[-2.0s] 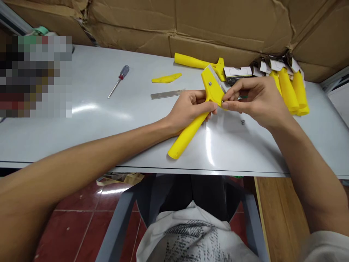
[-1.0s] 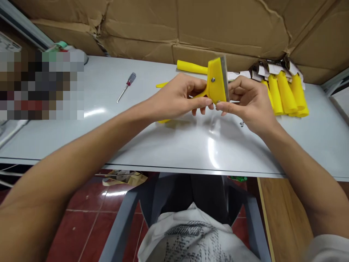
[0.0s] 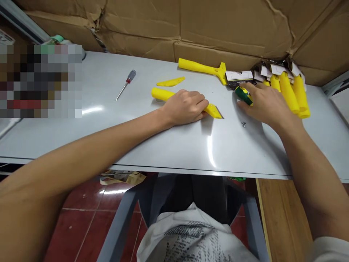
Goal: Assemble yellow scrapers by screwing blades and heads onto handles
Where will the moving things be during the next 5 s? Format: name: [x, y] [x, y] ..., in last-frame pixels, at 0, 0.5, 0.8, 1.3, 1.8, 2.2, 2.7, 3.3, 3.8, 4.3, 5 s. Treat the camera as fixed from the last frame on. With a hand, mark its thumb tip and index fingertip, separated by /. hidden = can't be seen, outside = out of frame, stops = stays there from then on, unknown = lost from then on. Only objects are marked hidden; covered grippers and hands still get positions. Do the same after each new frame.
green and yellow screwdriver: [245, 95] [265, 67] [254, 75] [255, 73] [247, 73] [245, 72] [245, 73] [245, 76] [246, 73] [246, 73] [246, 76]
right hand: [241, 103]/[240, 88] [267, 59]/[305, 16] [250, 73]/[274, 43] [253, 72]/[277, 39] [245, 81]/[270, 39] [241, 100]/[279, 36] [238, 104]/[272, 31] [243, 98]/[273, 31] [251, 88]/[279, 23] [249, 92]/[272, 34] [254, 88]/[274, 38]

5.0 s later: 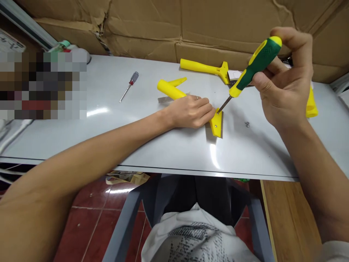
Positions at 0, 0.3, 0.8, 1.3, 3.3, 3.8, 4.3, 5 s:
yellow scraper with blade: [195, 108] [195, 108] [195, 107] [195, 108] [197, 106] [202, 95] [204, 107] [204, 108]
left hand: [210, 110]/[206, 112] [211, 109]/[206, 112] [211, 109]/[206, 112] [211, 110]/[206, 111] [214, 114]/[207, 113] [207, 101]/[223, 83] [211, 109]/[218, 104] [212, 110]/[218, 106]
right hand: [257, 87]/[277, 35] [265, 72]/[276, 35] [262, 84]/[283, 35] [250, 96]/[277, 38] [242, 92]/[283, 22] unknown

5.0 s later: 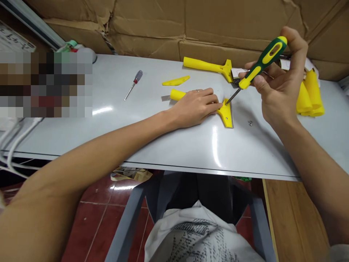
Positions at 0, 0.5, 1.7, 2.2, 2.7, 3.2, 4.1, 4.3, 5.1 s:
right hand: [259, 90]/[287, 33] [259, 97]/[288, 32] [237, 93]/[282, 32] [261, 90]/[290, 24] [258, 94]/[286, 30] [258, 94]/[287, 29] [237, 96]/[280, 37] [232, 93]/[285, 35] [254, 97]/[288, 27]

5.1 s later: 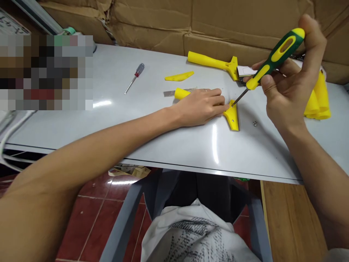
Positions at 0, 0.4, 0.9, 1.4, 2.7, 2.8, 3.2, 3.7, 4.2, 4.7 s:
right hand: [262, 97]/[303, 23] [264, 91]/[300, 23] [253, 92]/[292, 30] [241, 88]/[292, 45] [265, 91]/[308, 21] [261, 87]/[296, 24] [256, 91]/[288, 24] [252, 87]/[285, 30] [248, 82]/[275, 53] [246, 87]/[262, 70]

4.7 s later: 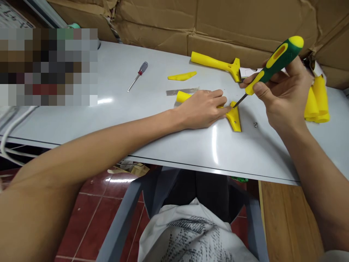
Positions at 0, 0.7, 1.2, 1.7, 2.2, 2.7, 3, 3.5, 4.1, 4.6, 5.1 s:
yellow scraper with blade: [214, 109] [215, 112] [217, 112] [217, 107] [215, 109] [217, 88] [191, 8] [211, 4] [211, 11] [228, 31] [222, 40]
green and yellow screwdriver: [264, 74] [273, 71] [302, 53] [254, 106] [244, 114] stops
black and white cardboard sleeve: [249, 74] [249, 74] [249, 74] [249, 74] [254, 74] [296, 69] [276, 81] [259, 89] [246, 77] [266, 85] [257, 80]
left hand: [225, 114]/[227, 111] [225, 115]/[227, 109] [224, 115]/[231, 110] [224, 109]/[241, 104] [225, 111]/[236, 106] [226, 96]/[235, 80] [198, 2]/[195, 4] [218, 5]/[207, 25] [209, 17]/[208, 39] [225, 43]/[220, 51] [210, 38]/[207, 46]
right hand: [249, 88]/[264, 72] [247, 81]/[269, 76] [275, 74]/[285, 49] [249, 100]/[245, 88] [248, 89]/[251, 66] [302, 59]/[295, 42] [272, 69]/[258, 62] [266, 73]/[263, 79] [251, 83]/[251, 70] [244, 90]/[243, 83] [239, 99]/[232, 91]

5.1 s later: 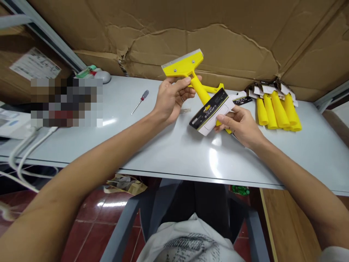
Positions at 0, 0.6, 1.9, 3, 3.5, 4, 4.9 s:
yellow scraper with blade: [196, 84] [219, 107] [290, 99] [286, 99] stops
green and yellow screwdriver: [228, 130] [228, 130] [228, 130] [228, 130] [236, 111] [235, 112] [234, 117]
black and white cardboard sleeve: [213, 112] [221, 105] [285, 82] [282, 84] stops
yellow plastic clamp plate: [173, 99] [173, 99] [173, 99] [173, 99] [173, 99] [193, 103] [200, 114]
left hand: [193, 77]/[193, 80] [206, 91]/[213, 91] [202, 109]/[205, 106] [200, 114]/[206, 116] [200, 115]/[203, 117] [193, 114]/[195, 118] [192, 104]/[199, 104]
right hand: [218, 118]/[215, 110] [222, 111]/[229, 95] [288, 94]/[292, 83] [231, 121]/[229, 115] [235, 111]/[225, 100] [236, 119]/[228, 108] [240, 135]/[240, 137]

